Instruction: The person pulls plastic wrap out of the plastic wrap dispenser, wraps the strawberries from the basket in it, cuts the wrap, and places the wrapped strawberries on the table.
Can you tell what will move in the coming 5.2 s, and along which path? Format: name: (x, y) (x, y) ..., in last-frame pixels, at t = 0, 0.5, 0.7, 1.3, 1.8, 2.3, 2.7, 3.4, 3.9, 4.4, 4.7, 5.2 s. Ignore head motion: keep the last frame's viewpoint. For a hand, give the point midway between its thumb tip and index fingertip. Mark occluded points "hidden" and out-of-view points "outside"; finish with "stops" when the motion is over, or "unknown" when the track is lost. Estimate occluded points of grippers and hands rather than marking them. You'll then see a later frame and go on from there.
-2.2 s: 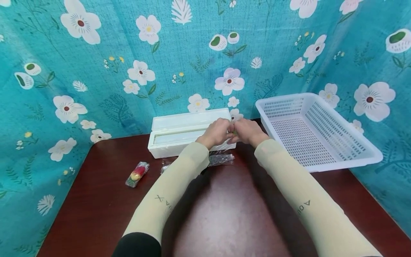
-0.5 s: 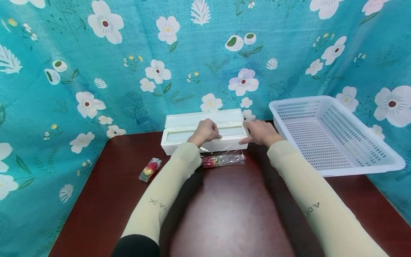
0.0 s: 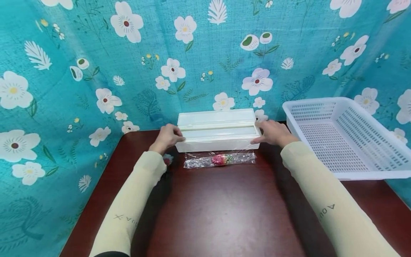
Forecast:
strawberry in clear plastic wrap: (220, 160) (220, 160) (220, 160) (220, 160) (220, 160) (220, 160) (220, 160) (221, 157) (221, 159) (224, 170) (225, 177) (225, 179)
left hand: (187, 139) (182, 139) (184, 139) (184, 139) (184, 139) (183, 136) (187, 144) (197, 164) (196, 164) (197, 175) (196, 183) (196, 182)
right hand: (256, 135) (258, 138) (257, 137) (257, 134) (260, 132) (263, 132) (268, 135) (254, 161) (255, 162) (261, 173) (265, 182) (266, 182)

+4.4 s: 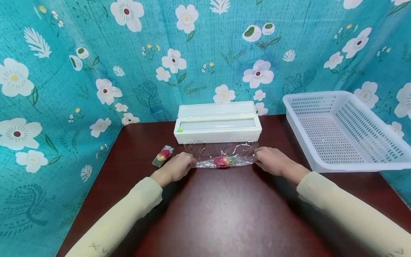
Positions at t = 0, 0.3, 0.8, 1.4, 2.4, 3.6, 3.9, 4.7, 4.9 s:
strawberry in clear plastic wrap: (223, 162) (225, 169) (225, 171) (224, 166) (223, 160) (223, 161) (223, 161) (224, 169) (224, 171)
right hand: (260, 165) (263, 174) (265, 174) (263, 166) (259, 158) (258, 162) (259, 164) (262, 168) (263, 170)

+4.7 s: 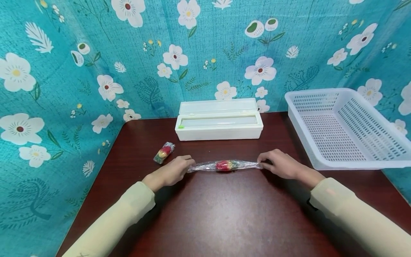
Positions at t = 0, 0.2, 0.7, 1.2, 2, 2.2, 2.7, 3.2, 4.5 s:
left hand: (196, 169) (196, 169) (196, 162) (197, 160) (201, 164) (201, 163) (199, 166) (200, 172) (205, 170)
right hand: (263, 165) (264, 167) (263, 163) (261, 159) (254, 164) (255, 165) (261, 166) (264, 167) (233, 170)

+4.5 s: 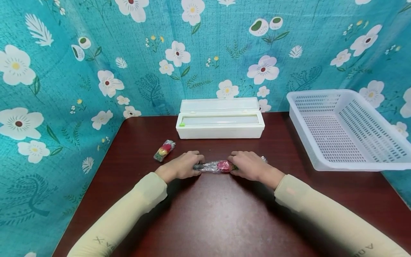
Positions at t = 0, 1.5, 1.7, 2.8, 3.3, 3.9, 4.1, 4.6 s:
left hand: (206, 169) (219, 163) (223, 163) (225, 159) (223, 162) (225, 162) (225, 163) (220, 160)
right hand: (234, 169) (228, 163) (229, 163) (232, 164) (231, 163) (231, 164) (231, 163) (234, 157)

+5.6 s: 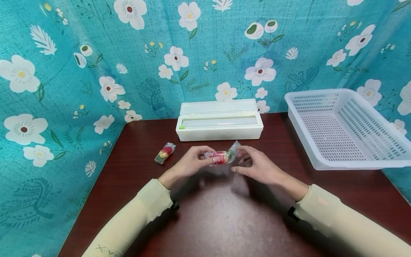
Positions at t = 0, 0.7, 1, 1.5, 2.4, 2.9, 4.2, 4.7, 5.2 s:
strawberry in clear plastic wrap: (221, 157) (223, 161) (224, 161) (224, 161) (227, 163) (227, 163) (227, 162) (228, 155) (218, 156)
right hand: (238, 159) (239, 161) (241, 165) (235, 162) (232, 164) (232, 165) (230, 165) (233, 162) (226, 170)

